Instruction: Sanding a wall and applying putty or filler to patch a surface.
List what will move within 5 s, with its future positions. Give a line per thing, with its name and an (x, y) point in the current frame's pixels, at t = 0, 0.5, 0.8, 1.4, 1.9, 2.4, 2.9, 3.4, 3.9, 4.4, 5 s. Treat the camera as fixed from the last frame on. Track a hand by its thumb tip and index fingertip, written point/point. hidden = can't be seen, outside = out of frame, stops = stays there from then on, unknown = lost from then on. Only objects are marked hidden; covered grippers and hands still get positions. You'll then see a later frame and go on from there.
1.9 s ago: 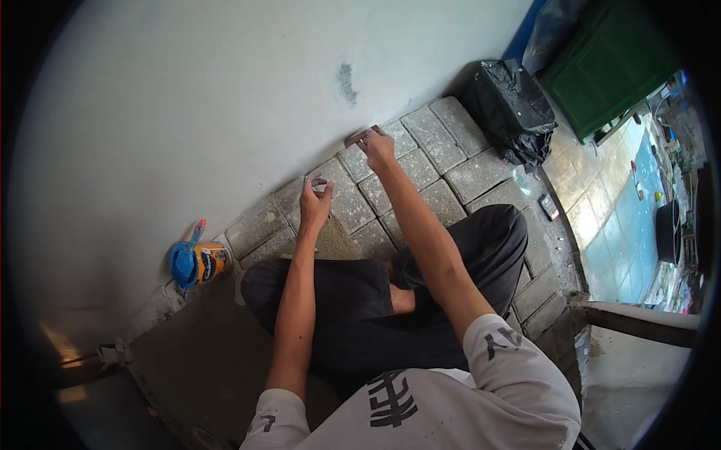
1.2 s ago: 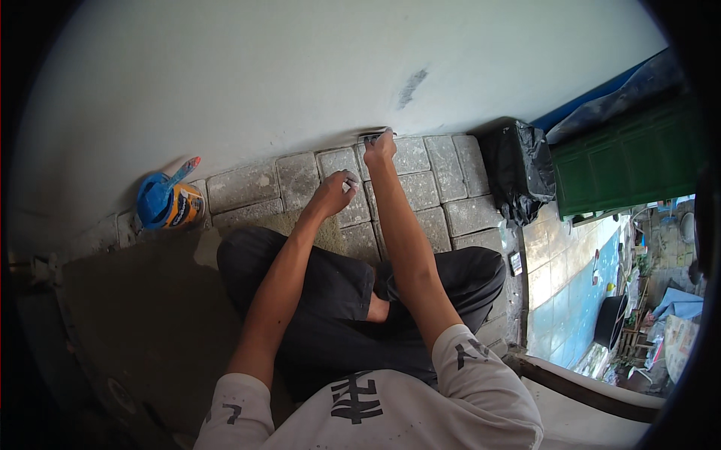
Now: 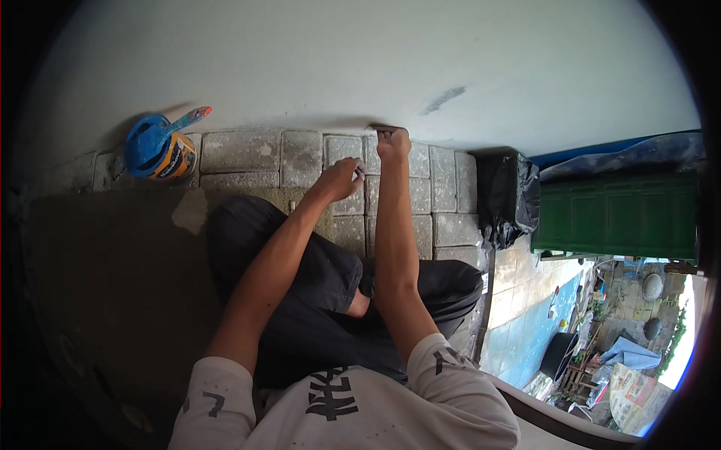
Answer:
folded piece of sandpaper: (385, 128) (345, 118) (342, 117) (342, 120) (338, 113) (389, 114) (391, 105) (439, 105) (427, 112) (443, 100) (448, 93)
left hand: (362, 177)/(363, 173) (363, 189)/(365, 176) (363, 196)/(368, 182) unknown
right hand: (396, 126)/(393, 119) (361, 111)/(353, 107) (356, 116)/(352, 109) (358, 119)/(355, 113) (356, 110)/(349, 104) (396, 113)/(390, 108) (404, 106)/(391, 103) (431, 107)/(438, 104) (418, 109)/(428, 107) (427, 102)/(441, 100) (429, 97)/(442, 92)

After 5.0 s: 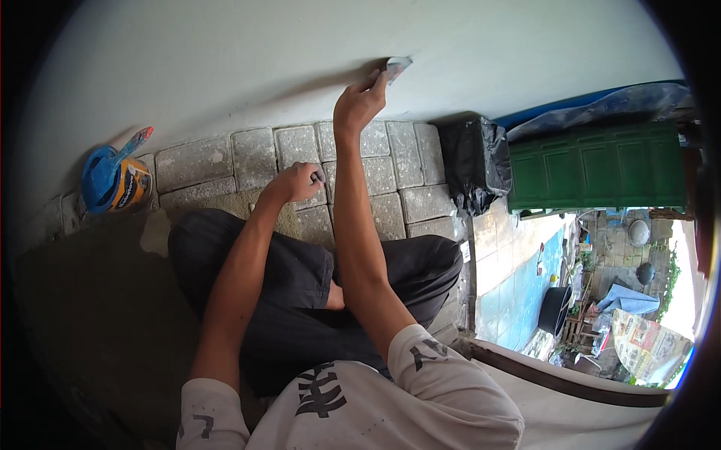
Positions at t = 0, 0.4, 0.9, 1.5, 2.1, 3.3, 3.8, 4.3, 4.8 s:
folded piece of sandpaper: (394, 67) (399, 73) (406, 66) (399, 62) (402, 68) (398, 79) (401, 69) (381, 85) (379, 92)
right hand: (375, 75)/(389, 67) (382, 76)/(396, 71) (386, 69)/(390, 64) (384, 69)/(385, 66) (388, 72)/(393, 67) (378, 80)/(383, 75) (383, 71)/(391, 65) (361, 87)/(362, 86) (363, 92)/(365, 89)

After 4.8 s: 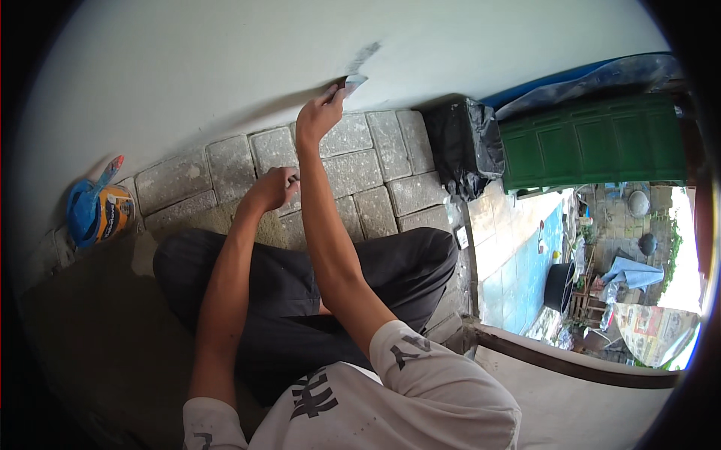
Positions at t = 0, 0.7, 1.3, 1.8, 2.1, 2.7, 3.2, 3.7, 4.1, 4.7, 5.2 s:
folded piece of sandpaper: (351, 84) (344, 77) (331, 73) (357, 82) (343, 71) (354, 73) (367, 55) (365, 59) (370, 56) (373, 59) (363, 64)
left hand: (296, 187)/(296, 183) (293, 185)/(294, 185) (299, 190)/(300, 186) (310, 206)/(302, 196) (307, 206)/(299, 196) (302, 204)/(296, 190) (296, 198)/(289, 185) (290, 197)/(284, 191) (297, 202)/(290, 198) (298, 200)/(290, 187) (297, 199)/(290, 189)
right hand: (333, 87)/(337, 83) (317, 89)/(337, 67) (322, 93)/(340, 71) (329, 92)/(345, 72) (330, 88)/(348, 66) (331, 78)/(341, 69) (344, 60)/(350, 54) (343, 59)/(357, 52) (344, 63)/(347, 60) (349, 67)/(357, 60) (344, 68)/(345, 66)

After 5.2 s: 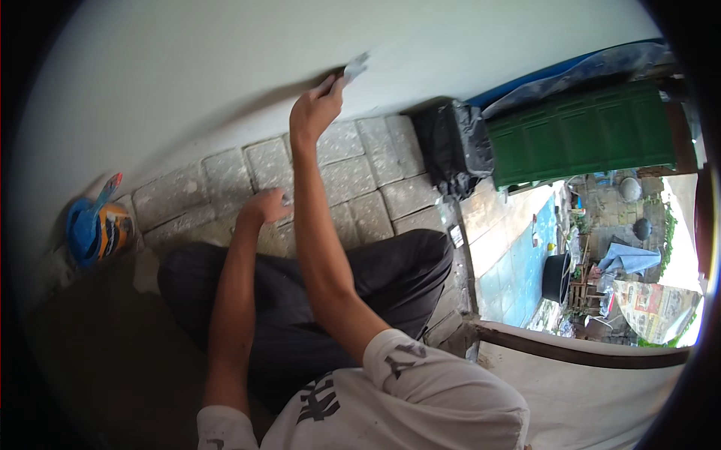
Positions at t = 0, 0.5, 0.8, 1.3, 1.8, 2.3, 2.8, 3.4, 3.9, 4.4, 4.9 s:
folded piece of sandpaper: (351, 72) (362, 69) (364, 63) (370, 71) (356, 67) (354, 76) (342, 76) (341, 87) (348, 83) (349, 79) (352, 68)
right hand: (334, 78)/(334, 75) (339, 75)/(337, 74) (344, 73)/(340, 74) (346, 73)/(341, 73) (338, 76)/(335, 78) (334, 77)/(329, 81) (325, 89)/(326, 87) (323, 93)/(323, 90) (331, 88)/(334, 81) (332, 81)/(333, 78) (336, 77)/(336, 74)

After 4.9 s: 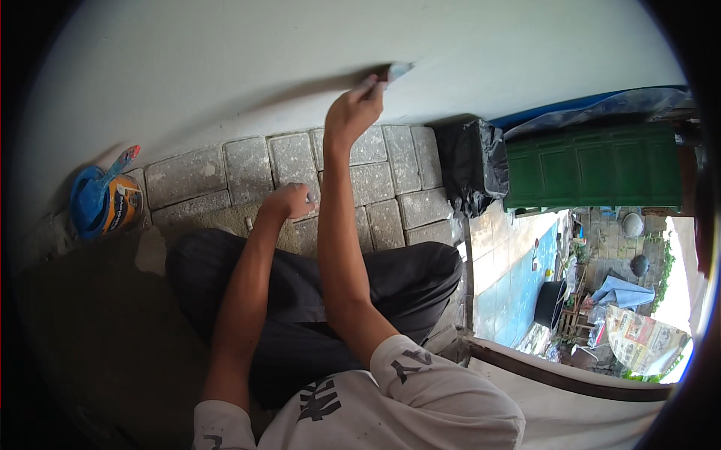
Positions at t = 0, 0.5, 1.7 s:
folded piece of sandpaper: (393, 72) (397, 76) (397, 58)

